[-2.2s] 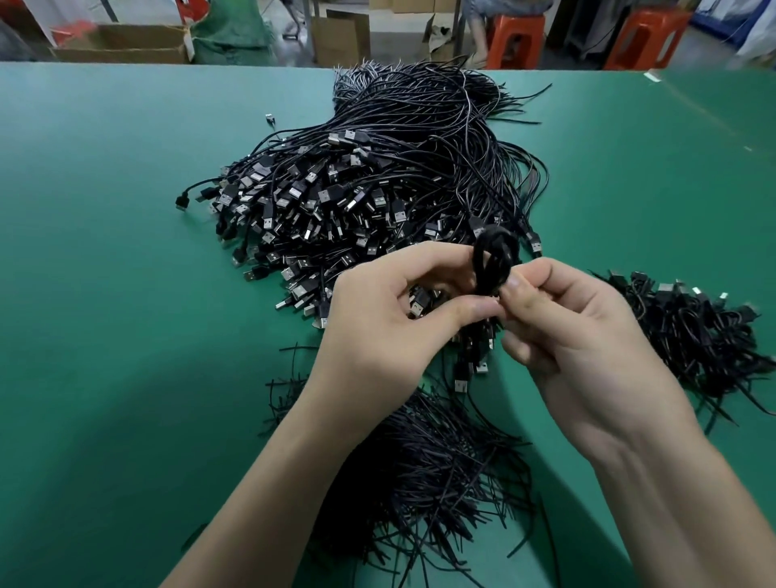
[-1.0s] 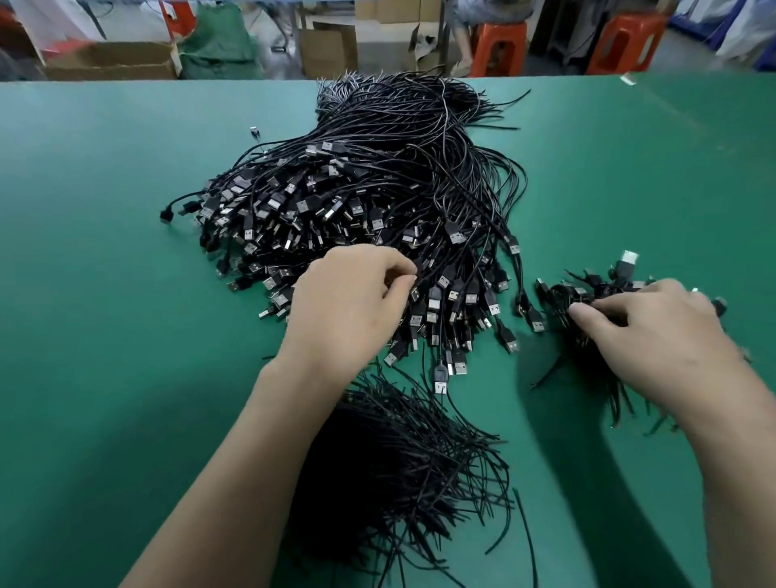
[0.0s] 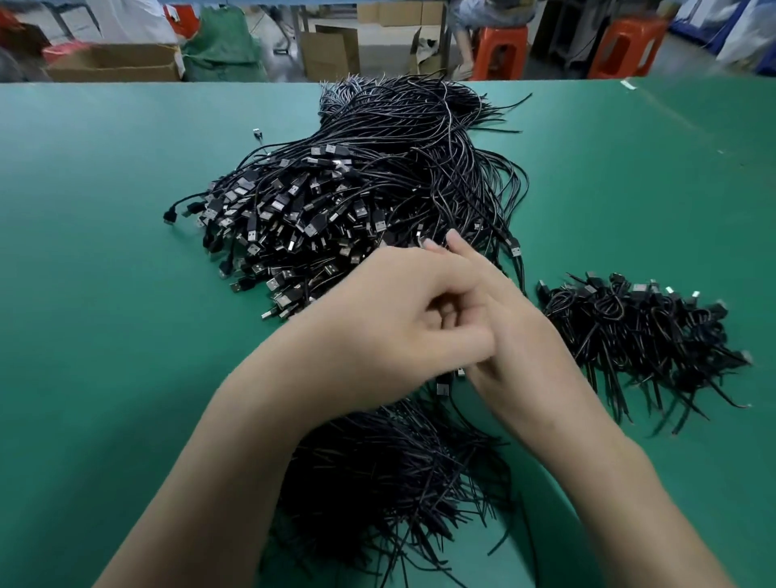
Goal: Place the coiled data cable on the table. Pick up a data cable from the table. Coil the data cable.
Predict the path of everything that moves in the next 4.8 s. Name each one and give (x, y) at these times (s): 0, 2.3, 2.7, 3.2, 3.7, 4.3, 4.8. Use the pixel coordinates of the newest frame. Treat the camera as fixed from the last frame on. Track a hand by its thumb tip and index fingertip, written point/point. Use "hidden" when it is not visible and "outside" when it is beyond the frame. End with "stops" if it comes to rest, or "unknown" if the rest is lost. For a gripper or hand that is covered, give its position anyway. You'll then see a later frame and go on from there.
black USB data cable: (446, 303) (447, 335) (515, 303) (523, 355) (495, 326) (553, 318) (494, 323)
left hand: (474, 325)/(458, 346) (440, 279)/(414, 322) (487, 314)/(471, 364) (472, 383)/(423, 364) (405, 268)/(398, 309) (476, 350)/(425, 376) (451, 286)/(459, 337)
right hand: (434, 309)/(420, 245) (418, 328)/(388, 436) (520, 239)/(427, 253) (471, 302)/(479, 409) (474, 274)/(412, 316) (512, 261)/(514, 340) (498, 252)/(427, 274)

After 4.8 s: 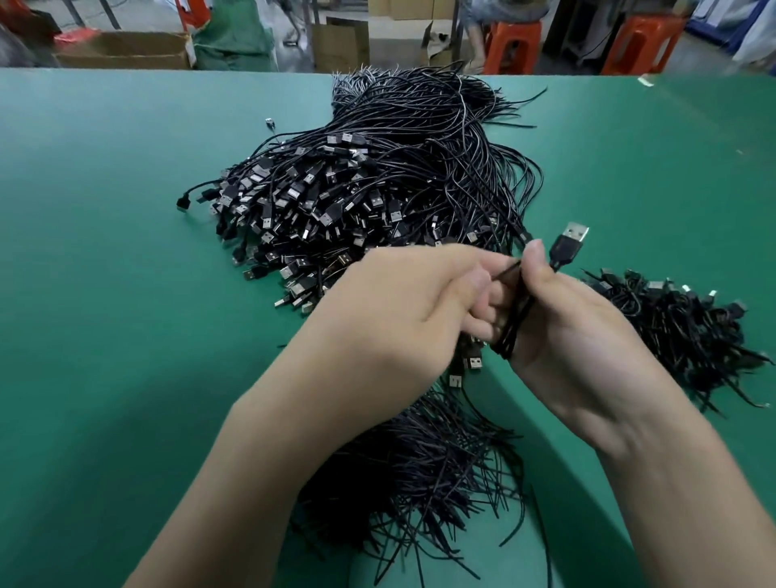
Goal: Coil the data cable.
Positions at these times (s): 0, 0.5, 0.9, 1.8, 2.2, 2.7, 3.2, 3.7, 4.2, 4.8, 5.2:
black USB data cable: (517, 313) (552, 278) (543, 298) (467, 322) (469, 334) (434, 299) (433, 305) (460, 291) (450, 286) (467, 261) (469, 261)
left hand: (474, 274)/(481, 325) (485, 353)/(485, 383) (455, 314)/(473, 326) (454, 289)/(457, 316) (452, 273)/(447, 306) (432, 257)/(428, 287) (435, 257)/(444, 272) (482, 266)/(476, 315) (455, 251)/(482, 266) (343, 342)/(364, 347) (360, 330)/(361, 335)
right hand: (520, 242)/(448, 263) (574, 215)/(531, 245) (532, 228)/(520, 294) (455, 305)/(424, 362) (451, 280)/(451, 336) (448, 282)/(433, 313) (427, 304)/(400, 344) (471, 290)/(450, 290) (458, 280)/(439, 327) (478, 265)/(473, 320) (478, 267)/(475, 322)

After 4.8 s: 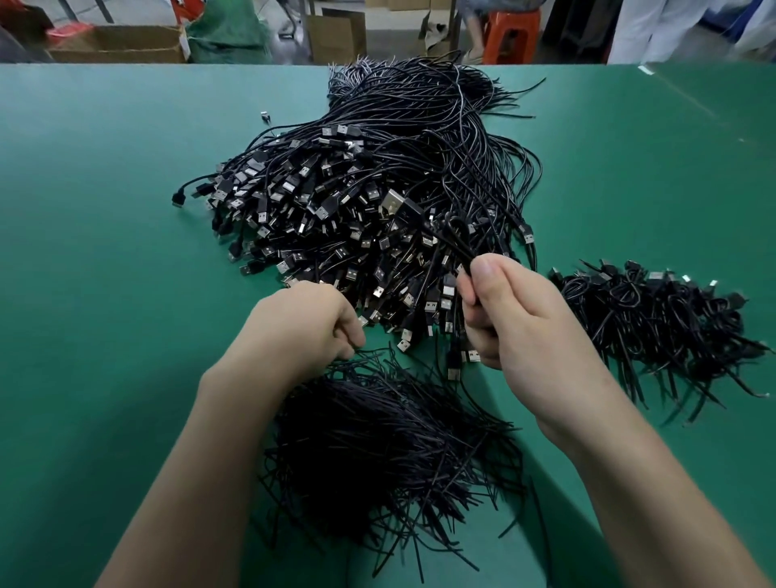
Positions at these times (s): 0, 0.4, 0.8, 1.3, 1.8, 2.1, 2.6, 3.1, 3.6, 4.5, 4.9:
black USB data cable: (464, 252) (466, 252) (451, 260) (467, 249) (457, 261) (466, 265) (469, 270) (465, 270) (453, 278) (473, 274) (465, 265)
black twist tie: hidden (356, 330) (440, 284) (451, 260) (454, 266) (471, 256) (478, 255) (472, 263) (462, 284) (479, 256) (471, 274)
left hand: (341, 337)/(362, 342) (358, 324)/(359, 329) (438, 298)/(427, 306) (429, 267)/(457, 261) (450, 265)/(456, 289) (462, 267)/(472, 290) (464, 255)/(461, 309) (460, 259)/(455, 305) (457, 272)/(457, 301) (459, 264)/(471, 249) (459, 284)/(478, 245)
right hand: (475, 256)/(470, 312) (475, 259)/(473, 315) (460, 263)/(458, 315) (481, 246)/(467, 302) (466, 254)/(455, 315) (471, 257)/(459, 317) (468, 259)/(455, 316) (461, 274)/(449, 312) (465, 284)/(476, 279) (481, 260)/(493, 272) (472, 265)/(488, 282)

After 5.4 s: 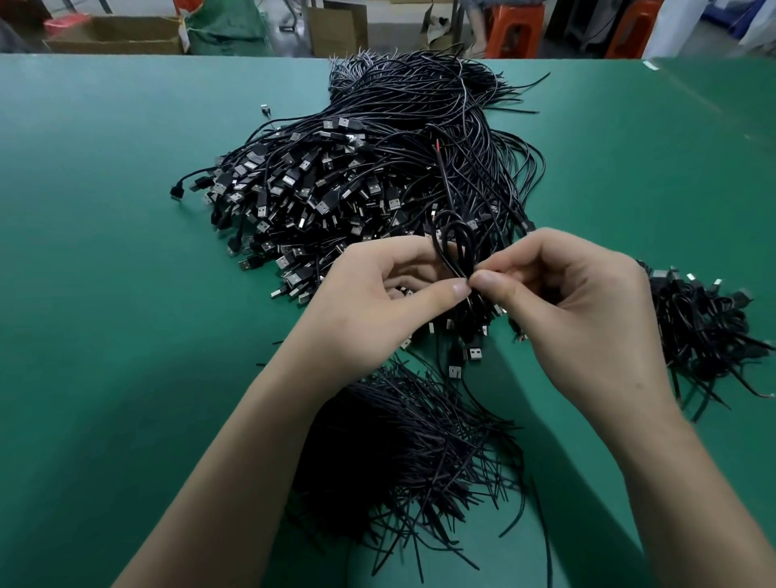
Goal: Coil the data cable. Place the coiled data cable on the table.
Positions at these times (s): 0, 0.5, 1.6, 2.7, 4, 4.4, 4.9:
black USB data cable: (462, 267) (466, 262) (488, 266) (484, 266) (610, 299) hidden hidden
black USB data cable: (456, 355) (456, 355) (456, 355) (456, 355) (456, 355) (460, 352) (498, 356)
black twist tie: (469, 279) (477, 268) (495, 267) (495, 276) hidden hidden hidden
left hand: (460, 288)/(469, 281) (459, 277)/(465, 271) (479, 283)/(483, 247) (481, 281)/(485, 235) (473, 332)/(480, 325) (465, 351)/(477, 323) (493, 389)/(514, 355)
right hand: (471, 279)/(479, 280) (487, 262)/(484, 265) (502, 259)/(499, 265) (497, 264)/(496, 271) (570, 283)/(597, 261) (524, 304)/(551, 277) (483, 264)/(444, 322)

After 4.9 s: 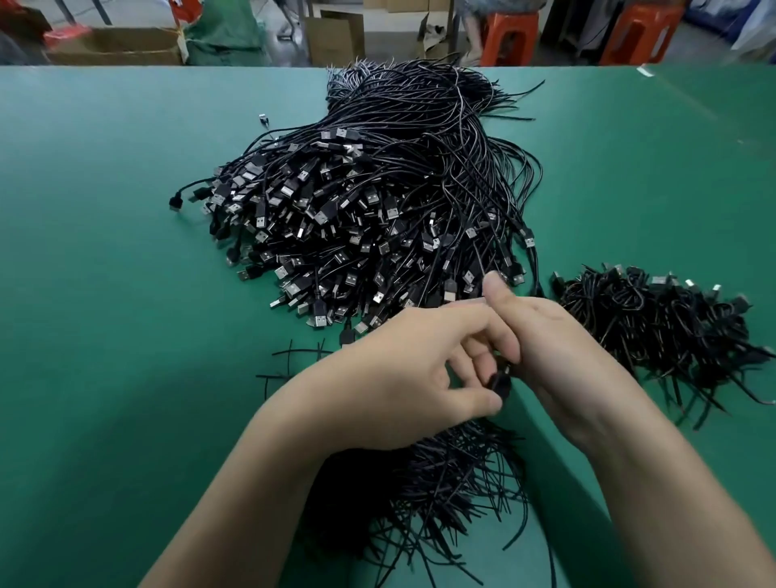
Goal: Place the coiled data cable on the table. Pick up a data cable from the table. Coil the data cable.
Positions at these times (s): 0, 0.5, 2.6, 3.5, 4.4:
black USB data cable: (501, 376) (481, 328) hidden (549, 267) hidden
left hand: (495, 400)/(515, 366) (444, 295)/(495, 282) (537, 332)/(531, 360) (485, 304)/(469, 323) (455, 306)/(470, 298)
right hand: (483, 274)/(444, 332) (436, 278)/(439, 348) (669, 173)/(570, 191) (517, 257)/(487, 299) (455, 330)/(417, 384)

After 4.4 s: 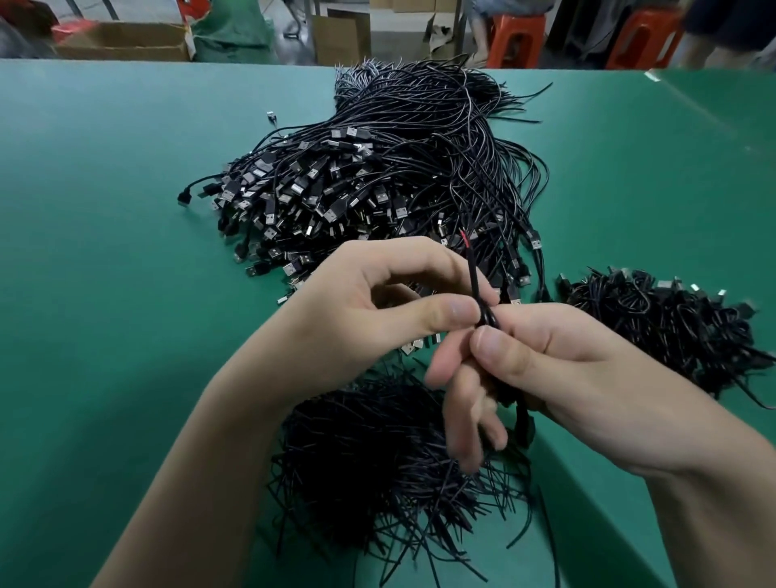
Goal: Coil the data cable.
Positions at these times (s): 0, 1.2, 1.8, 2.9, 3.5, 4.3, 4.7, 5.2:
black USB data cable: (500, 352) (477, 332) (508, 278) (487, 268) (459, 254) (504, 252) (506, 253) (490, 255)
black twist tie: hidden hidden hidden hidden hidden hidden (434, 401) (436, 256)
left hand: (466, 305)/(482, 297) (450, 279)/(464, 278) (453, 253)/(482, 268) (503, 272)/(518, 262) (469, 251)/(491, 254) (437, 418)/(432, 417) (435, 392)/(427, 397) (416, 256)/(448, 251)
right hand: (468, 329)/(430, 381) (466, 291)/(458, 299) (449, 308)/(477, 202) (498, 272)/(484, 304) (464, 276)/(433, 292) (515, 263)/(509, 310) (516, 265)/(507, 311) (493, 267)/(487, 317)

